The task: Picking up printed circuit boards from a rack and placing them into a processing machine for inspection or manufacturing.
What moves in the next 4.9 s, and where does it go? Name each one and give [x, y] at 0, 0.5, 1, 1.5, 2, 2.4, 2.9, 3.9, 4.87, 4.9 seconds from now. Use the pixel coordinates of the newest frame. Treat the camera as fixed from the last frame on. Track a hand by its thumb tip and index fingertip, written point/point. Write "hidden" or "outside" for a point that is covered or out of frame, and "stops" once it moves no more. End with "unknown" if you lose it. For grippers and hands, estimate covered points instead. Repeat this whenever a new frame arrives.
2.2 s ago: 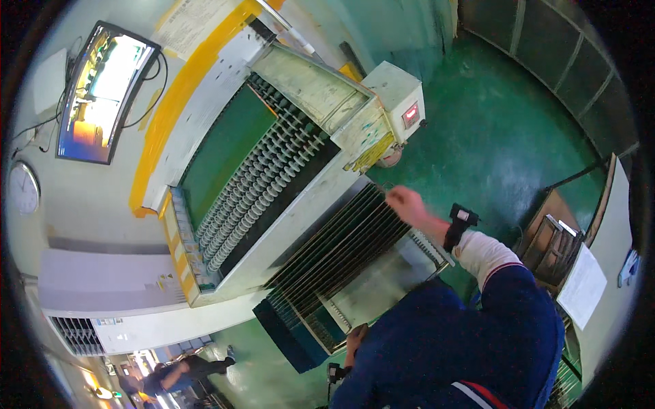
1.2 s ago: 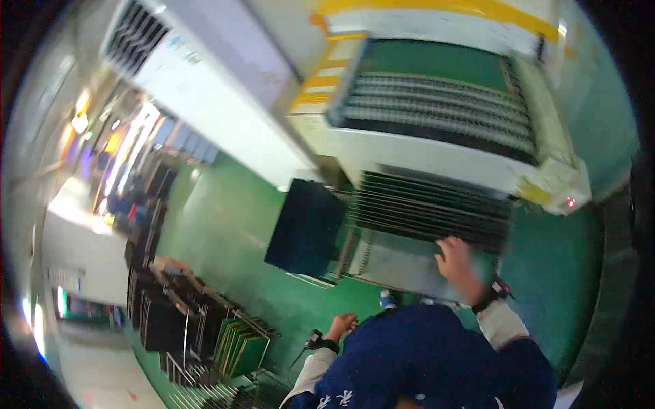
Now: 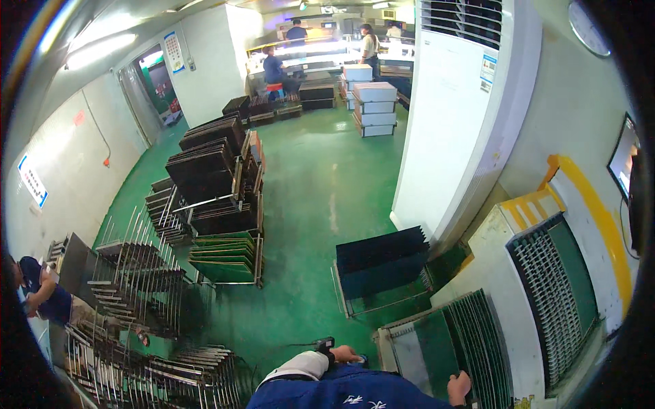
green printed circuit board: [438, 353] [448, 354] [520, 345] [551, 323] [557, 309] [563, 298] [564, 294] [570, 285] stops
green printed circuit board: hidden hidden hidden [460, 364] [460, 364] [460, 364] [460, 364] [460, 364] [447, 356] [446, 355]
left hand: [359, 359]/[353, 360] [359, 362]/[354, 361] [343, 362]/[339, 361] [342, 359]/[341, 356] [333, 360]/[331, 359] [334, 364]/[328, 363] [335, 368]/[329, 367] [365, 370]/[354, 370] [346, 363]/[343, 362] [348, 363]/[346, 361]
right hand: [453, 379]/[460, 377] [467, 382]/[474, 378] [520, 384]/[526, 380] [542, 368]/[543, 366] [549, 330]/[547, 330] [547, 321]/[540, 321] [547, 319]/[555, 311] [513, 332]/[511, 330] [460, 363]/[465, 357] [461, 363]/[466, 358]

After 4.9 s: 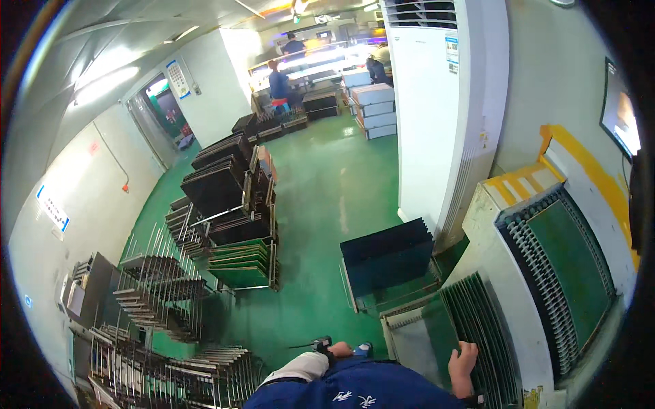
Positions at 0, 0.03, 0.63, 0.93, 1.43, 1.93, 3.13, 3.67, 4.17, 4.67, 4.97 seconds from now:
green printed circuit board: [442, 343] [442, 342] [440, 340] [442, 342] [442, 337] [444, 348] [443, 339] [521, 320] [547, 306] [552, 299] [555, 293]
left hand: [348, 355]/[346, 354] [351, 354]/[349, 353] [349, 347]/[346, 347] [341, 344]/[341, 343] [339, 344]/[338, 345] [340, 344]/[338, 345] [345, 349]/[342, 349] [348, 346]/[347, 347] [347, 344]/[344, 345] [342, 344]/[340, 343] [337, 342]/[336, 341]
right hand: [456, 350]/[462, 344] [457, 351]/[463, 345] [456, 354]/[462, 353] [459, 355]/[465, 353] [446, 366]/[462, 347] [439, 365]/[446, 355] [458, 360]/[464, 359] [531, 362]/[536, 358] [540, 355]/[544, 351] [538, 334]/[536, 333] [536, 326]/[527, 326]

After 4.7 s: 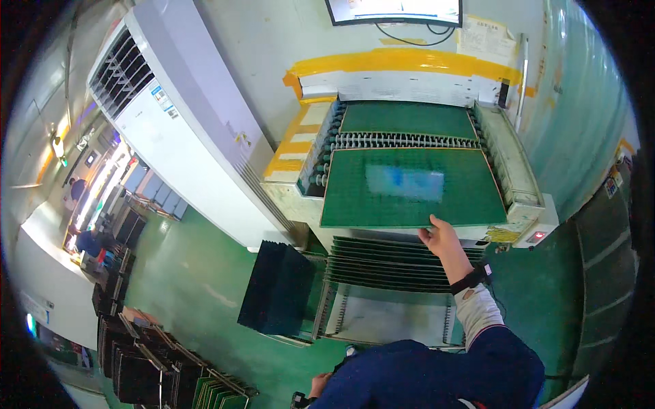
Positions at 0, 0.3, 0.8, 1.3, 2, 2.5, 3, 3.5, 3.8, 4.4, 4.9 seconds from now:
green printed circuit board: [411, 187] [411, 179] [416, 171] [414, 166] [379, 172] stops
green printed circuit board: [394, 292] [394, 292] [394, 292] [394, 292] [394, 292] [384, 295] [375, 295] stops
right hand: [434, 214]/[432, 215] [425, 212]/[419, 220] [425, 203]/[412, 217] [424, 206]/[412, 215] [396, 297]/[398, 291] [401, 302]/[405, 296] [406, 292]/[410, 287] stops

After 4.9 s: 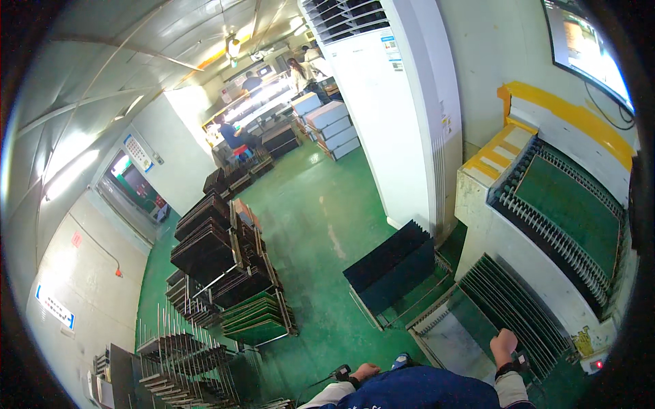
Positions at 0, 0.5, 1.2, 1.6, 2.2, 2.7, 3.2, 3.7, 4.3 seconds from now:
green printed circuit board: [474, 324] [474, 324] [473, 324] [473, 322] [471, 328] [499, 311] [556, 254] [557, 252] [568, 246]
right hand: [497, 337]/[501, 337] [498, 337]/[502, 336] [499, 337]/[503, 336] [499, 337]/[503, 336] [493, 342]/[500, 340] [538, 331]/[545, 324] [565, 306]/[568, 298] [552, 289]/[552, 289] [555, 280]/[551, 284]

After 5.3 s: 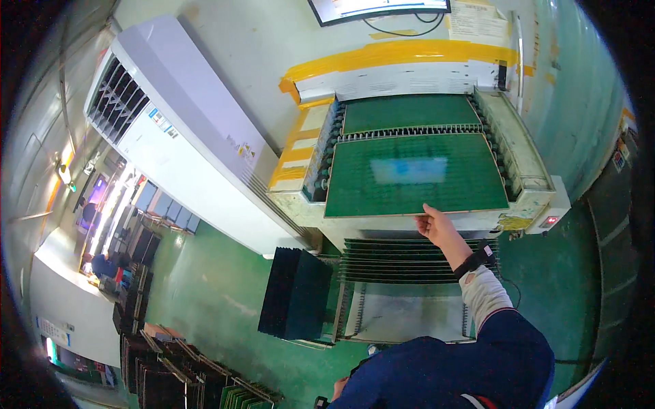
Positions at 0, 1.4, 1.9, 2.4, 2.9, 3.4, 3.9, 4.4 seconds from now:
green printed circuit board: [414, 175] [396, 178] stops
green printed circuit board: [409, 284] [409, 284] [409, 284] [398, 287] stops
right hand: [435, 205]/[430, 214] [420, 264]/[422, 266] [418, 293]/[420, 287] [423, 291]/[426, 286] [427, 284]/[430, 277] stops

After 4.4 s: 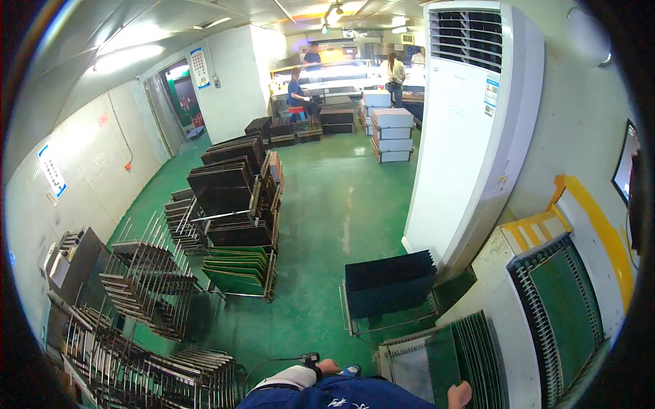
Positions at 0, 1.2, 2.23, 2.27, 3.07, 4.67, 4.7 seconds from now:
green printed circuit board: [443, 366] [445, 363] [449, 367] [452, 367] [538, 344] [546, 338] [546, 337]
right hand: [456, 388]/[461, 387] [459, 387]/[464, 386] [463, 390]/[470, 388] [467, 390]/[474, 388] [528, 390]/[532, 386] [529, 363]/[525, 363] [529, 363]/[525, 363]

